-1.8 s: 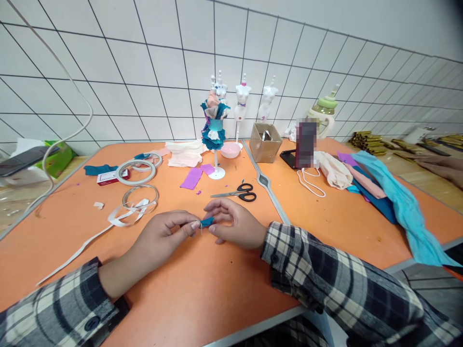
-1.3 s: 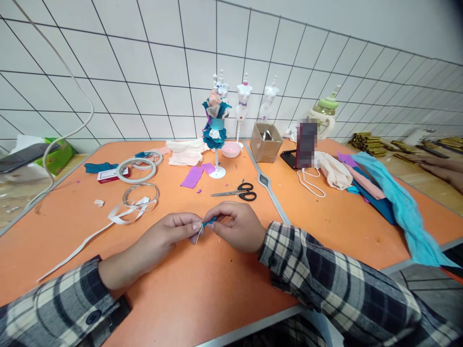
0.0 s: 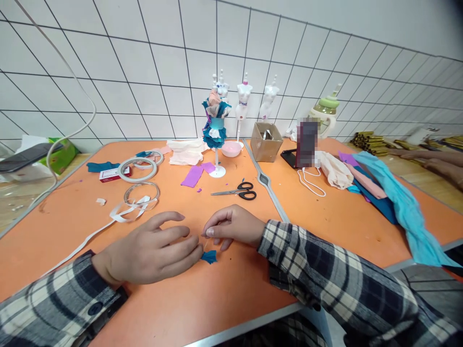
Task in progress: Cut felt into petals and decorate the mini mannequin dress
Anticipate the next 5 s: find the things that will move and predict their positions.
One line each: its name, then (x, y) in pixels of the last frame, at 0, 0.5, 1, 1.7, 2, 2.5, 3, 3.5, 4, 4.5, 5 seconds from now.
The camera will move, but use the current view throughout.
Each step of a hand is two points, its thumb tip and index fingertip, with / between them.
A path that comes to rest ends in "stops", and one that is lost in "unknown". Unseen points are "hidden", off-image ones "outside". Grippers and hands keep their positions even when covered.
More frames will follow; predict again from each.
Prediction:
small teal felt piece: (210, 256) (209, 251) (212, 246) (207, 210) (204, 204) (204, 204) (207, 210) (205, 222) (198, 208) (202, 223) (208, 213)
left hand: (185, 245)/(203, 254) (182, 241)/(201, 248) (195, 239)/(201, 244) (200, 214)/(203, 223) (199, 211)/(199, 225) (200, 209)/(200, 221) (202, 216)/(198, 232) (203, 226)/(202, 244) (198, 214)/(202, 231) (202, 227)/(198, 251) (206, 220)/(206, 219)
right hand: (202, 236)/(203, 235) (203, 246)/(205, 242) (208, 238)/(208, 236) (207, 218)/(207, 219) (209, 212)/(207, 212) (204, 214)/(206, 214) (204, 215)/(208, 218) (202, 228)/(203, 217) (207, 217)/(206, 208) (199, 226)/(205, 219) (203, 217)/(213, 217)

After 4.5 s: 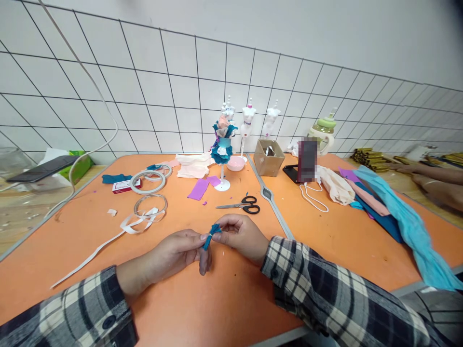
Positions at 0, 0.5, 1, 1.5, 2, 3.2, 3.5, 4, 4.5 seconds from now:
small teal felt piece: (211, 235) (216, 226) (214, 240) (213, 235) (214, 232) (213, 232) (212, 234) (209, 225) (208, 232)
left hand: (210, 239)/(206, 264) (214, 233)/(213, 232) (212, 237)/(210, 249) (215, 235)/(214, 239) (214, 238)/(211, 243) (211, 234)/(214, 235) (211, 234)/(216, 239) (210, 229)/(212, 214) (206, 225)/(211, 228)
right hand: (207, 239)/(213, 232) (211, 230)/(220, 230) (214, 233)/(215, 227) (212, 233)/(216, 227) (214, 241)/(208, 220) (215, 233)/(217, 231) (212, 236)/(215, 236) (218, 228)/(218, 228) (216, 232)/(220, 230)

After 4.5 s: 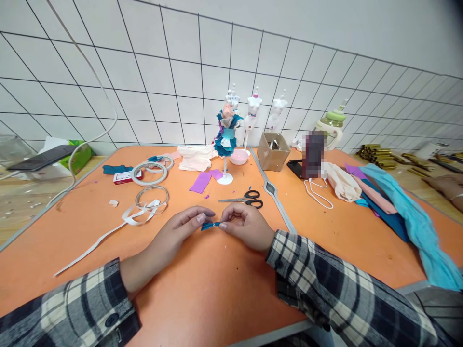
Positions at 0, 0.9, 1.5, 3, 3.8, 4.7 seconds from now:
small teal felt piece: (211, 226) (214, 224) (219, 224) (216, 228) (201, 210) (195, 205)
black-handled scissors: (245, 200) (245, 200) (245, 200) (245, 200) (247, 205) (214, 232)
left hand: (208, 218)/(213, 222) (214, 227)/(218, 230) (215, 228)/(217, 230) (212, 229)/(218, 229) (198, 212)/(204, 218) (194, 209)/(198, 219)
right hand: (219, 226)/(223, 223) (219, 225)/(217, 224) (218, 232)/(216, 222) (219, 225)/(215, 220) (257, 212)/(253, 206) (212, 268)/(216, 239)

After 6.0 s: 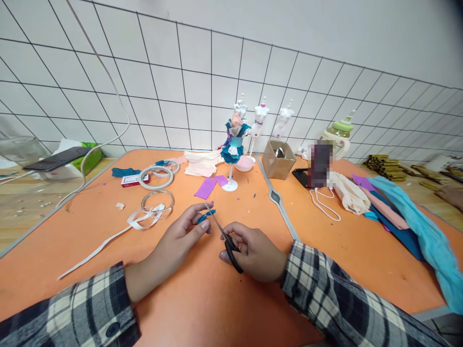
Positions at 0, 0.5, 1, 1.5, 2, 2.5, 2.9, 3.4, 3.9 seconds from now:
small teal felt piece: (206, 215) (208, 217) (209, 220) stops
black-handled scissors: (225, 236) (224, 242) (226, 242) (227, 244) stops
left hand: (209, 221)/(213, 209) (209, 223)/(208, 229) (208, 225)/(205, 235) stops
right hand: (219, 258)/(223, 243) (219, 266)/(223, 250) (221, 262)/(224, 251) (220, 266)/(225, 255) (221, 264)/(228, 257) (221, 264)/(227, 257) (221, 269)/(227, 257) (220, 267)/(229, 259) (220, 270)/(230, 261)

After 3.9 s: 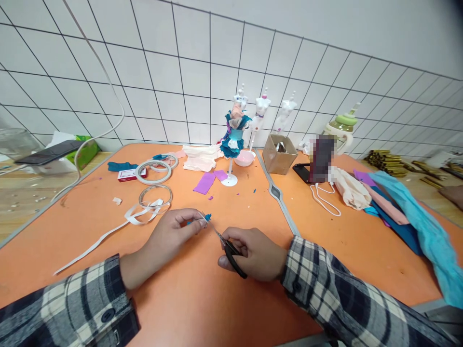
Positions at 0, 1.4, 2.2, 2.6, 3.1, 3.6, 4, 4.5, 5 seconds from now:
small teal felt piece: (207, 218) (209, 220) (209, 221) (206, 221) (205, 217) (202, 219) (200, 219) (197, 217) (196, 216)
black-handled scissors: (223, 241) (225, 244) (225, 243) (233, 222) (228, 222) (227, 227) stops
left hand: (208, 222)/(206, 231) (210, 224)/(209, 232) (210, 227)/(211, 235) (210, 222)/(210, 228) (210, 219)/(210, 224) (207, 219)/(207, 227) (205, 219)/(209, 221) (204, 216)/(208, 218) (203, 216)/(206, 217)
right hand: (219, 265)/(229, 256) (219, 262)/(227, 256) (219, 263)/(226, 254) (226, 237)/(229, 227) (229, 241)/(228, 225) (229, 245)/(238, 240) (227, 250)/(231, 238) (229, 247)/(234, 241) (231, 245)/(235, 242)

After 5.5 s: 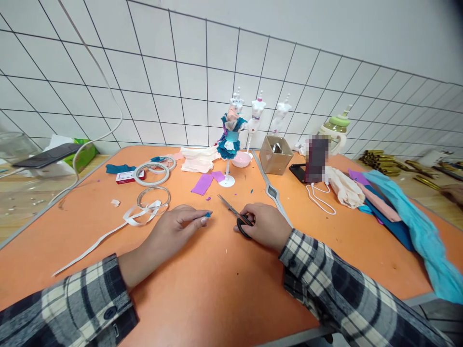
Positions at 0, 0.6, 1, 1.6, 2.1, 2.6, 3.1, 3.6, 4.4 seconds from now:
small teal felt piece: (207, 215) (215, 235) (216, 233) (214, 239) (214, 243) (218, 234) (222, 220) (217, 225) (219, 232)
left hand: (206, 218)/(211, 218) (215, 235)/(224, 228) (215, 236)/(224, 228) (217, 240)/(225, 218) (217, 245)/(225, 224) (218, 244)/(221, 218) (219, 226)/(219, 229) (221, 230)/(219, 233) (221, 235)/(220, 241)
right hand: (236, 228)/(242, 219) (227, 232)/(227, 226) (223, 233)/(222, 232) (227, 241)/(228, 242) (220, 247)/(220, 246) (220, 236)/(220, 243) (223, 224)/(223, 231) (217, 233)/(231, 232) (223, 238)/(218, 239)

